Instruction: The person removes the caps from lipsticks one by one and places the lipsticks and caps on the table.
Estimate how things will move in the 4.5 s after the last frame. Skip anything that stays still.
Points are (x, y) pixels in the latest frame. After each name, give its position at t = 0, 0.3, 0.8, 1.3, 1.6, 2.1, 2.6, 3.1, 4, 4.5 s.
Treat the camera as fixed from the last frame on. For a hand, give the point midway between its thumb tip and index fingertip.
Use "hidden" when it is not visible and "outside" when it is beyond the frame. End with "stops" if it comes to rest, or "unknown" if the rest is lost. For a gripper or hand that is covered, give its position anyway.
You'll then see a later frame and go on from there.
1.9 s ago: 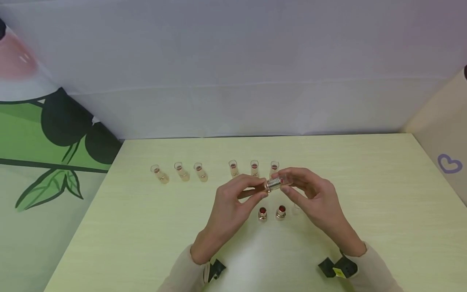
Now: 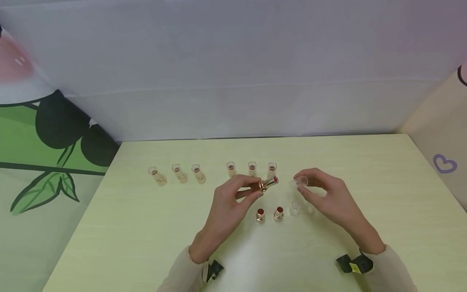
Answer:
gold lipstick with red tip: (259, 187) (259, 187) (257, 190) (256, 190) (256, 191) (254, 191) (247, 202) (234, 227) (227, 229) (227, 229)
clear plastic lipstick cap: (301, 182) (295, 186) (293, 190) (293, 191) (293, 191) (292, 190) (290, 199) hidden hidden hidden
gold lipstick with red tip: (272, 172) (272, 172) (272, 172) (272, 172) (272, 172) (272, 172) (272, 172) (272, 172) (269, 186) (269, 186)
clear plastic lipstick cap: (272, 167) (272, 167) (272, 167) (272, 167) (272, 167) (272, 167) (272, 167) (272, 167) (270, 181) (270, 181)
left hand: (255, 189) (255, 189) (255, 189) (254, 189) (254, 189) (252, 189) (249, 195) (243, 212) (236, 216) (236, 216)
right hand: (290, 183) (287, 185) (285, 188) (284, 190) (284, 190) (284, 188) (276, 185) (263, 185) (254, 189) (254, 189)

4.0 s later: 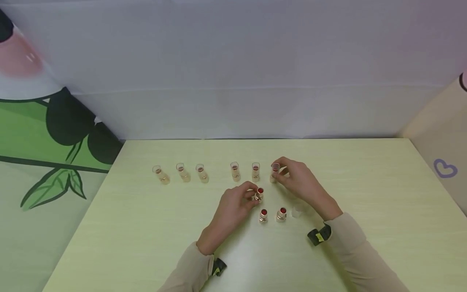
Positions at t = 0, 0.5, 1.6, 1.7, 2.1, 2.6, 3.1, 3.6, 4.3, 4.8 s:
gold lipstick with red tip: (259, 195) (257, 197) (270, 161) (229, 217) stops
gold lipstick with red tip: (274, 174) (274, 173) (275, 160) (276, 160) (277, 159) (272, 164) (268, 172) (266, 180) (262, 197) (261, 196)
clear plastic lipstick cap: (275, 169) (276, 169) (277, 155) (278, 154) (281, 153) (279, 160) (277, 168) (278, 177) (275, 196) (275, 195)
left hand: (252, 198) (251, 198) (253, 183) (251, 181) (244, 177) (250, 166) (261, 168) (258, 179) (250, 200) (249, 200)
right hand: (266, 172) (266, 172) (269, 155) (270, 154) (272, 152) (272, 156) (269, 161) (265, 175) (256, 199) (257, 200)

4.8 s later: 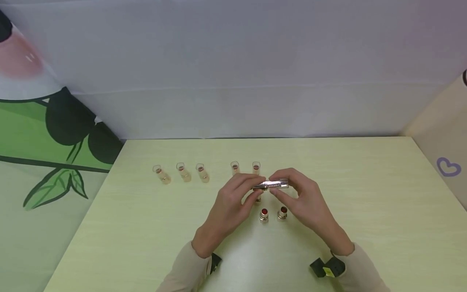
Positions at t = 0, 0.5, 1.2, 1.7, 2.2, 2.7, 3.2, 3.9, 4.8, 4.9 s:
gold lipstick with red tip: (266, 185) (262, 186) (255, 184) (253, 184) (251, 174) (252, 165) (251, 165) (250, 164) (241, 179) (239, 180)
clear plastic lipstick cap: (279, 183) (277, 185) (280, 182) (282, 180) (285, 170) (281, 167) (276, 178) (277, 178) (274, 186) (273, 193)
left hand: (257, 187) (255, 187) (250, 185) (247, 183) (246, 175) (246, 168) (246, 167) (245, 165) (239, 180) (238, 182)
right hand: (264, 186) (263, 187) (267, 184) (270, 181) (274, 172) (269, 169) (269, 179) (268, 183) (263, 191) (263, 191)

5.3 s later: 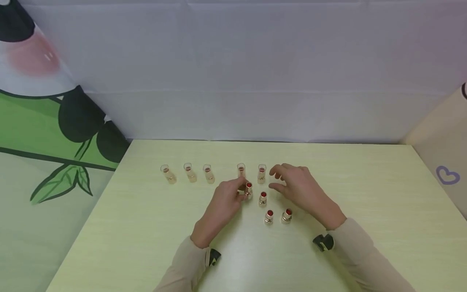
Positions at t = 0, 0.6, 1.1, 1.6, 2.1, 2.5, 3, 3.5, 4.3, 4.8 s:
gold lipstick with red tip: (248, 191) (247, 201) (246, 201) (248, 196) stops
gold lipstick with red tip: (261, 174) (261, 174) (259, 180) (259, 180) (260, 178) (262, 180) (261, 183) (263, 185) (266, 188) (268, 188)
clear plastic lipstick cap: (262, 169) (262, 169) (260, 176) (260, 174) (264, 174) (268, 175) (271, 179) (275, 182) (279, 186) (281, 187)
left hand: (242, 192) (240, 203) (239, 203) (234, 195) (237, 180) (250, 178) (255, 184) (258, 187) (263, 189) (264, 189)
right hand: (264, 181) (253, 174) (253, 178) (254, 176) (257, 173) (260, 176) (263, 180) (266, 184) (271, 185) (273, 186)

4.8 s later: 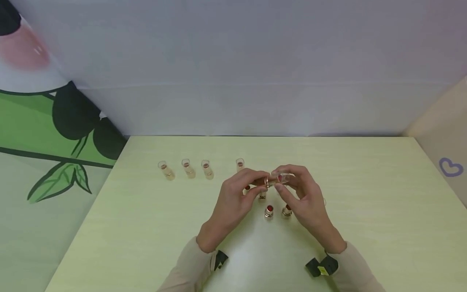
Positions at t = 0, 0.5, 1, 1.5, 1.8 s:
gold lipstick with red tip: (266, 181) (269, 181) (270, 180) (268, 173) (268, 162)
clear plastic lipstick cap: (279, 179) (283, 178) (297, 174) (306, 165) (311, 154)
left hand: (262, 182) (266, 182) (267, 182) (264, 175) (263, 165)
right hand: (271, 179) (275, 179) (288, 173) (297, 164) (302, 154)

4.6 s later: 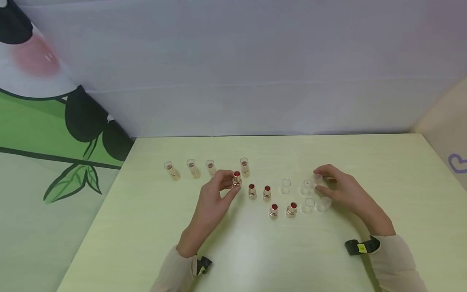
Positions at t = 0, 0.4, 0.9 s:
right hand: (308, 180) (309, 175) (288, 155)

